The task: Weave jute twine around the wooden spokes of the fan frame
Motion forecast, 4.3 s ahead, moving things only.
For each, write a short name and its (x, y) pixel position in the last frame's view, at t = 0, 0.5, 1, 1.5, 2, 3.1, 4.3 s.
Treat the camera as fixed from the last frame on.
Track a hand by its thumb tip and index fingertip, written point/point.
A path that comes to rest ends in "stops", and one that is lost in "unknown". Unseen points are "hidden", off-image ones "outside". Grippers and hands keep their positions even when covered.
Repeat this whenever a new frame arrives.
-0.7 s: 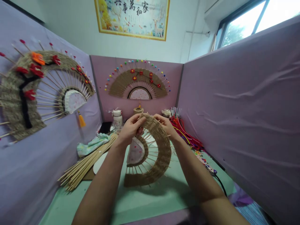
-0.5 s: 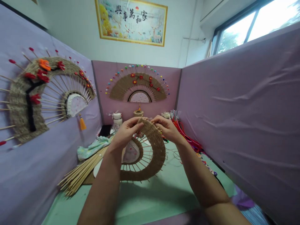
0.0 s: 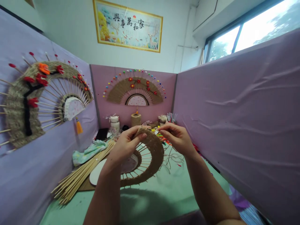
jute-woven fan frame with wooden spokes: (143, 156) (149, 159) (154, 160) (155, 161) (153, 161) (157, 162) (152, 168)
loose jute twine strand: (170, 155) (176, 163) (181, 166) (185, 164) (183, 163) (181, 171) (175, 169)
left hand: (147, 134)/(150, 128) (152, 129)/(154, 127) (154, 128)/(153, 125) (154, 129)/(149, 135) (149, 127)/(149, 127) (145, 125)/(145, 123) (134, 139)/(139, 130)
right hand: (161, 132)/(158, 131) (162, 136)/(157, 135) (163, 135)/(157, 130) (172, 133)/(168, 131) (170, 133)/(167, 132) (164, 139)/(160, 138) (150, 136)/(148, 137)

